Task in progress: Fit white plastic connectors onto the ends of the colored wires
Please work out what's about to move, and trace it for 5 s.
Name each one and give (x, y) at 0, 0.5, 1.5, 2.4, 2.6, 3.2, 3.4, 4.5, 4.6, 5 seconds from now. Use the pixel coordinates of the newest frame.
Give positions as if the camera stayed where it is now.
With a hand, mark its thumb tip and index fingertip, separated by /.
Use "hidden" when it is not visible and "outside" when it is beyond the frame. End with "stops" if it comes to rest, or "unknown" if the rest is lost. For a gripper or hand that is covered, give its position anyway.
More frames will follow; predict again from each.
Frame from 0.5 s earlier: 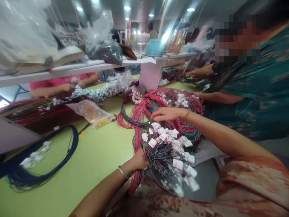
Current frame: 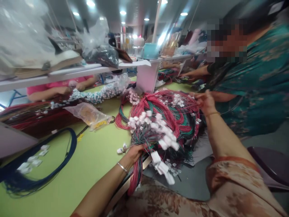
bundle of red, green and black wires with white connectors: (147, 136) (140, 123) (79, 158) (63, 185) (63, 181) (63, 181) (61, 182) (72, 187) stops
left hand: (148, 145)/(148, 144) (141, 120)/(137, 125) (60, 166)/(57, 167) (75, 216)/(66, 200) outside/(52, 211) (45, 208)/(45, 207) (49, 203)/(44, 198) (62, 177)/(62, 171) (64, 177)/(61, 172) (60, 176)/(60, 172)

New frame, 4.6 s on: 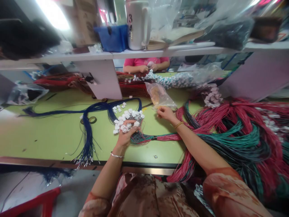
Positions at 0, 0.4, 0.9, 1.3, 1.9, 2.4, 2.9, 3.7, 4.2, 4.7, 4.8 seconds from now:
left hand: (137, 127)/(134, 123) (136, 125)/(134, 122) (139, 128)/(136, 123) (139, 129)/(136, 124) (139, 129)/(136, 125) (137, 128)/(134, 124) (130, 123)/(131, 124) (133, 125)/(135, 123) (134, 125)/(135, 124) (139, 130)/(135, 125) (139, 130)/(135, 127)
right hand: (157, 111)/(158, 114) (147, 114)/(150, 116) (144, 120)/(144, 120) (144, 120)/(144, 121) (143, 125)/(141, 125) (138, 131)/(134, 127) (151, 160)/(150, 156) (147, 107)/(147, 109) (145, 114)/(144, 112) (141, 125)/(139, 125) (141, 126)/(139, 124)

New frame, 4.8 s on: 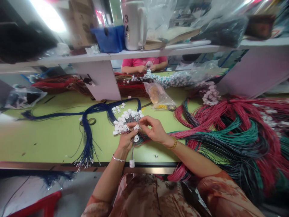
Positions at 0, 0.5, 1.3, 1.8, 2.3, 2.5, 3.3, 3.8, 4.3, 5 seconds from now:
left hand: (138, 130)/(135, 127) (139, 130)/(136, 128) (130, 125)/(130, 125) (142, 130)/(139, 124) (141, 130)/(139, 127) (138, 128)/(138, 124) (137, 128)/(139, 126) (139, 130)/(135, 128) stops
right hand: (140, 125)/(139, 124) (141, 128)/(137, 124) (136, 139)/(141, 137) (144, 129)/(141, 127) (148, 108)/(145, 107) (145, 108)/(145, 108) (149, 110)/(148, 110) (145, 110)/(145, 110) (143, 123)/(143, 122) (144, 126)/(143, 126)

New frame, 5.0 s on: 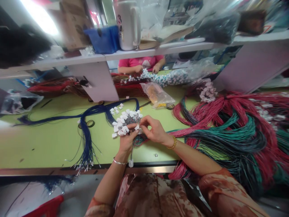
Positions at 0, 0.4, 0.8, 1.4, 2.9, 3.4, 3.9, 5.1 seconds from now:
bundle of red, green and black wires with white connectors: (139, 139) (138, 138) (135, 137) (137, 138) (137, 139) (136, 139) (133, 137) (139, 137)
left hand: (138, 131)/(136, 126) (138, 130)/(136, 126) (136, 129)/(133, 126) (119, 126)/(127, 124) (135, 129)/(133, 126) (136, 129)/(133, 127) (135, 128)/(132, 127) (139, 127)/(138, 127)
right hand: (142, 126)/(142, 126) (142, 127)/(140, 127) (137, 131)/(130, 129) (146, 110)/(145, 108) (140, 125)/(138, 126) (140, 126)/(139, 124) (138, 132)/(132, 126) (143, 112)/(142, 112)

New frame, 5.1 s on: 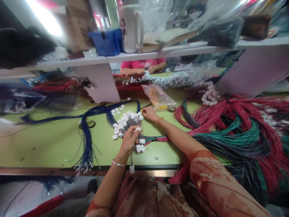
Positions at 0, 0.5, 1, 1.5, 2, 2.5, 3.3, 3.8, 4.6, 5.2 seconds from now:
bundle of red, green and black wires with white connectors: (140, 139) (141, 139) (139, 139) (139, 139) (138, 138) (138, 138) (138, 139) (137, 139) (139, 133) (131, 131)
left hand: (139, 130)/(138, 129) (139, 130)/(137, 129) (135, 127)/(135, 127) (135, 128)/(137, 127) (134, 128)/(137, 126) (132, 127)/(137, 128) stops
right hand: (143, 114)/(142, 114) (142, 114)/(142, 114) (141, 117)/(142, 117) (141, 128)/(138, 129) (140, 128)/(138, 130) (139, 130)/(136, 132) (140, 129)/(138, 129) (139, 130)/(137, 129) (138, 123)/(137, 121) (129, 141)/(130, 139)

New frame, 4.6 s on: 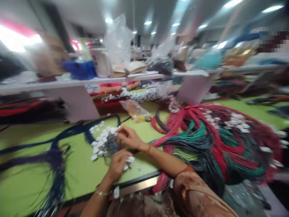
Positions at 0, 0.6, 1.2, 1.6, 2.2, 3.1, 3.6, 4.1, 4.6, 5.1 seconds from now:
bundle of red, green and black wires with white connectors: (118, 148) (112, 147) (114, 150) (119, 157) stops
right hand: (117, 137)/(116, 135) (110, 159)/(112, 157) (111, 155)/(111, 154) (123, 132)/(121, 132) (123, 126)/(124, 127) (123, 129)/(125, 128) (124, 133)/(123, 132) (124, 133)/(124, 132) (124, 133)/(124, 131) (121, 136)/(122, 135)

